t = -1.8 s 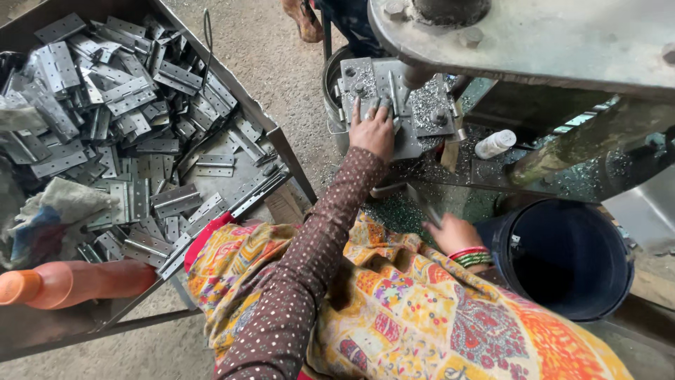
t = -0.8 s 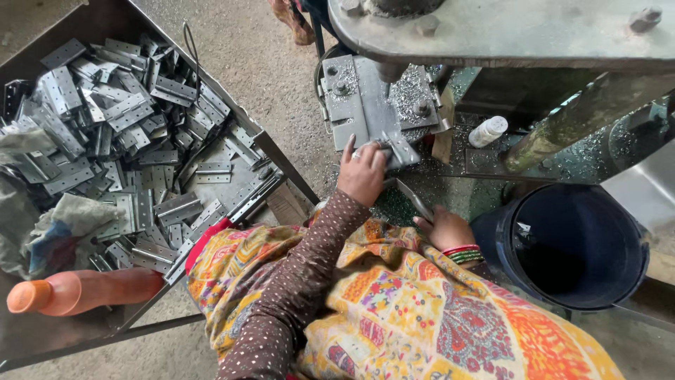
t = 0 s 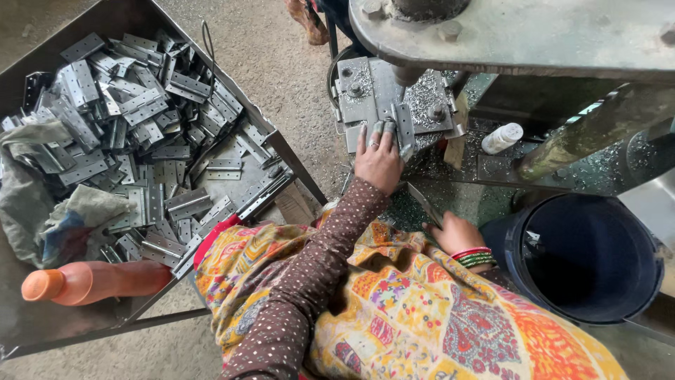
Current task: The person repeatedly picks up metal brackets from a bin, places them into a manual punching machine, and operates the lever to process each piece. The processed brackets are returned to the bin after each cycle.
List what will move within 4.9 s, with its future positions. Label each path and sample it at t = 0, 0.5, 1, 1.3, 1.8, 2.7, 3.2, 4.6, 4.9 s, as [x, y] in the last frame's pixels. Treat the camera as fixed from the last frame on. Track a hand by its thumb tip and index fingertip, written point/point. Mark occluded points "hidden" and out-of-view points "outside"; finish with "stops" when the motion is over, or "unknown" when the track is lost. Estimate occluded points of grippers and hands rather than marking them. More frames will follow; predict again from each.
bent metal press lever: [424, 205] [422, 208] [422, 219] [423, 215] [424, 214] [424, 212] [435, 212] [421, 209] [421, 214]
perforated steel hinge bracket: [395, 127] [393, 114] [391, 115] [393, 113] [389, 105] [387, 95] [375, 96] stops
perforated steel hinge bracket: [188, 204] [188, 204] [188, 204] [188, 204] [188, 204] [188, 204] [188, 204] [348, 139] [361, 146]
left hand: [397, 154]/[391, 136] [393, 148]/[387, 137] [397, 137]/[389, 122] [394, 142]/[390, 131] [392, 134]/[388, 123] [390, 131]/[388, 124] [298, 162]/[292, 151] [333, 151]/[329, 130] [366, 172]/[355, 145]
right hand: [425, 227]/[445, 227] [421, 232]/[432, 234] [424, 235]/[438, 235] [426, 234]/[441, 238] [425, 231]/[442, 234] [427, 234]/[442, 237] [428, 233]/[449, 240] [424, 232]/[445, 234] [422, 235]/[443, 238]

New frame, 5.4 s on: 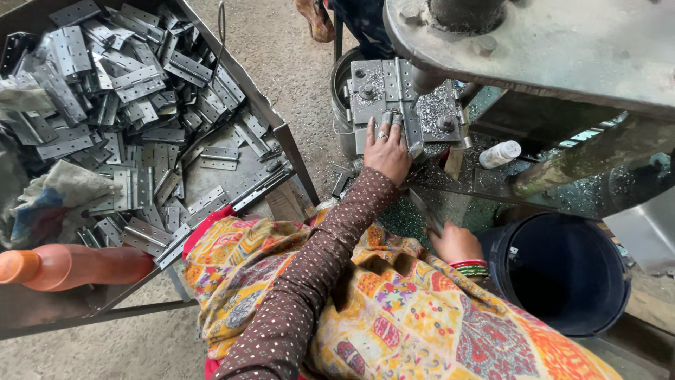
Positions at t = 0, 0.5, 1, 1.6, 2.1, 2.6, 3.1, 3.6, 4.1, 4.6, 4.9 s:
bent metal press lever: [425, 211] [427, 215] [421, 228] [424, 219] [425, 215] [425, 206] [424, 210] [421, 210] [420, 219] [421, 216] [426, 207]
perforated steel hinge bracket: [404, 125] [407, 127] [402, 124] [405, 103] [408, 86] [411, 156] [389, 126] [405, 131] [404, 126] [404, 111] [404, 107]
left hand: [403, 148]/[397, 133] [404, 149]/[400, 137] [404, 151]/[400, 148] [404, 136]/[401, 131] [401, 122]/[401, 122] [402, 169]/[405, 158] [389, 142]/[388, 123] [411, 155]/[400, 138] [402, 149]/[398, 132] [401, 139]/[396, 129] [402, 138]/[396, 135]
right hand: [425, 233]/[443, 237] [430, 238]/[442, 240] [419, 244]/[433, 249] [424, 238]/[437, 240] [421, 239]/[435, 243] [424, 229]/[444, 232] [425, 228]/[443, 231] [425, 231]/[442, 231] [420, 236]/[430, 239] [418, 235]/[431, 238] [427, 232]/[442, 236]

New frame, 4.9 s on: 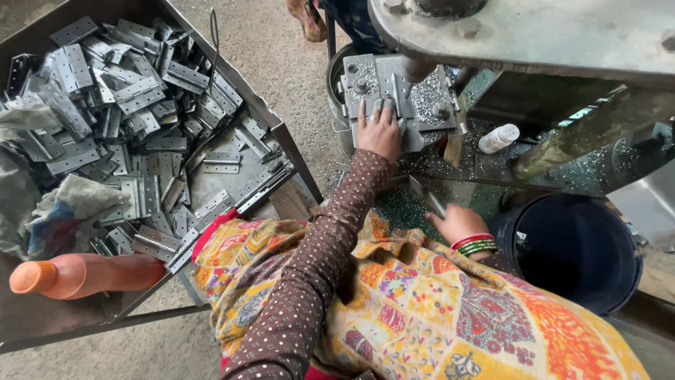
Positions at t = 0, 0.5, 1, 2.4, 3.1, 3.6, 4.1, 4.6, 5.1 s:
perforated steel hinge bracket: [395, 97] [394, 97] [388, 83] [388, 83] [388, 83] [391, 73] [391, 67] [392, 66] hidden
perforated steel hinge bracket: hidden hidden hidden [202, 158] [394, 139] [397, 116] [398, 109] [399, 108] [395, 99]
left hand: [396, 129]/[390, 126] [396, 126]/[391, 117] [384, 120]/[383, 113] [196, 165]/[186, 170] [397, 173]/[384, 148] [399, 142]/[393, 122] [401, 135]/[396, 126] [398, 134]/[394, 120] [394, 130]/[392, 124]

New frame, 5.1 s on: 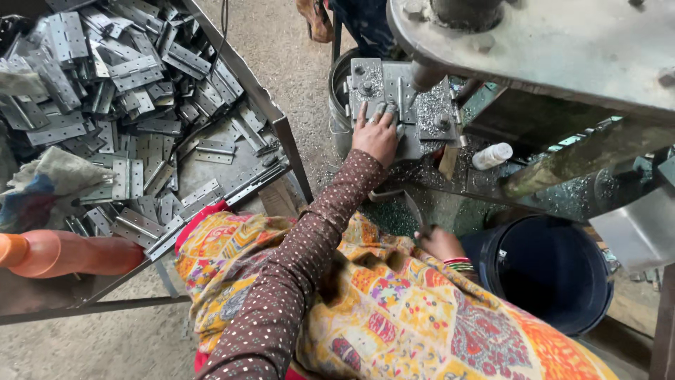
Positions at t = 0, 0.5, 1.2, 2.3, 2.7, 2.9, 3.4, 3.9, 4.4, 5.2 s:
bent metal press lever: [416, 211] [415, 214] [417, 206] [415, 217] [421, 203] [414, 220] [419, 208] [421, 203] [419, 205] [439, 199]
perforated steel hinge bracket: [400, 99] [399, 85] [400, 130] [402, 121] [404, 110] [400, 113] [401, 97] [405, 86] [386, 85] [386, 85]
left hand: [396, 130]/[394, 124] [394, 115]/[392, 111] [402, 135]/[398, 128] [403, 139]/[397, 121] [399, 137]/[396, 132] [402, 138]/[397, 134] [398, 128]/[397, 125] [405, 123]/[400, 119] [360, 146]/[363, 130] [187, 172]/[169, 154]
right hand: [419, 229]/[432, 230] [412, 233]/[426, 236] [418, 224]/[436, 227] [415, 232]/[427, 236] [424, 229]/[435, 230] [414, 234]/[425, 234] [420, 229]/[434, 230] [423, 227]/[440, 227] [417, 226]/[436, 226] [441, 227]/[463, 227]

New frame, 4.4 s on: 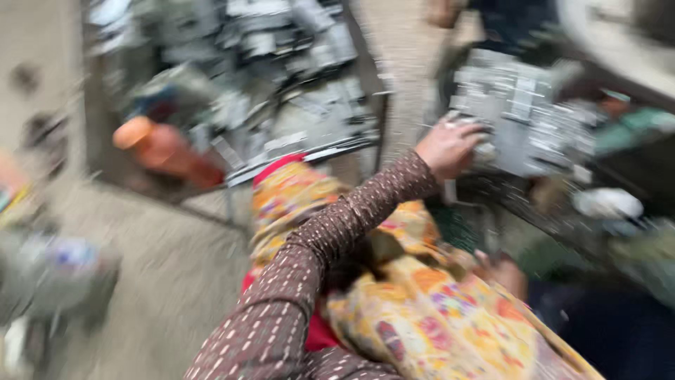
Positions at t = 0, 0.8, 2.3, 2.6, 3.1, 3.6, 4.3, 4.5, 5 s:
bent metal press lever: [491, 232] [515, 235] [508, 232] [496, 242] [499, 238] [501, 234] [494, 243] [490, 241] [509, 236]
perforated steel hinge bracket: [522, 97] [522, 97] [540, 102] [541, 99] [542, 93] [548, 84] hidden hidden hidden
perforated steel hinge bracket: hidden [269, 98] [527, 149] [528, 142] [530, 137] [535, 125] [540, 112] [541, 106] [530, 172]
left hand: [464, 152]/[474, 137] [281, 120]/[273, 100] [512, 171]/[519, 148] [513, 167]/[512, 151] [516, 163]/[514, 152] [514, 157]/[516, 146] [520, 143]/[523, 131] [513, 146]/[513, 138] [516, 192]/[515, 186]
right hand: [482, 253]/[501, 261] [507, 264]/[530, 274] [502, 259]/[519, 266] [490, 260]/[503, 271] [493, 263]/[504, 271] [493, 259]/[507, 267] [486, 262]/[501, 269] [478, 262]/[492, 269] [499, 259]/[519, 266]

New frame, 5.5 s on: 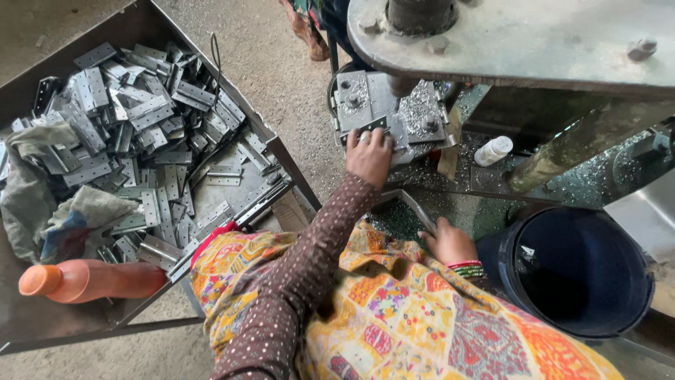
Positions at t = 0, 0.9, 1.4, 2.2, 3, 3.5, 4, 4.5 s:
bent metal press lever: [418, 210] [417, 221] [418, 216] [417, 215] [421, 212] [423, 212] [439, 197] [446, 199]
perforated steel hinge bracket: [374, 132] [383, 134] [386, 128] [382, 113] [381, 103] [379, 93] stops
left hand: [384, 146]/[384, 132] [388, 152]/[381, 135] [386, 145]/[383, 132] [389, 149]/[384, 141] [385, 136]/[384, 127] [353, 156]/[357, 139] [188, 220]/[153, 222] [201, 223]/[183, 217]
right hand: [420, 233]/[440, 230] [419, 239]/[432, 235] [420, 235]/[436, 235] [418, 242]/[433, 239] [421, 237]/[439, 236] [424, 239]/[443, 244] [439, 222]/[465, 226] [443, 225]/[466, 235]

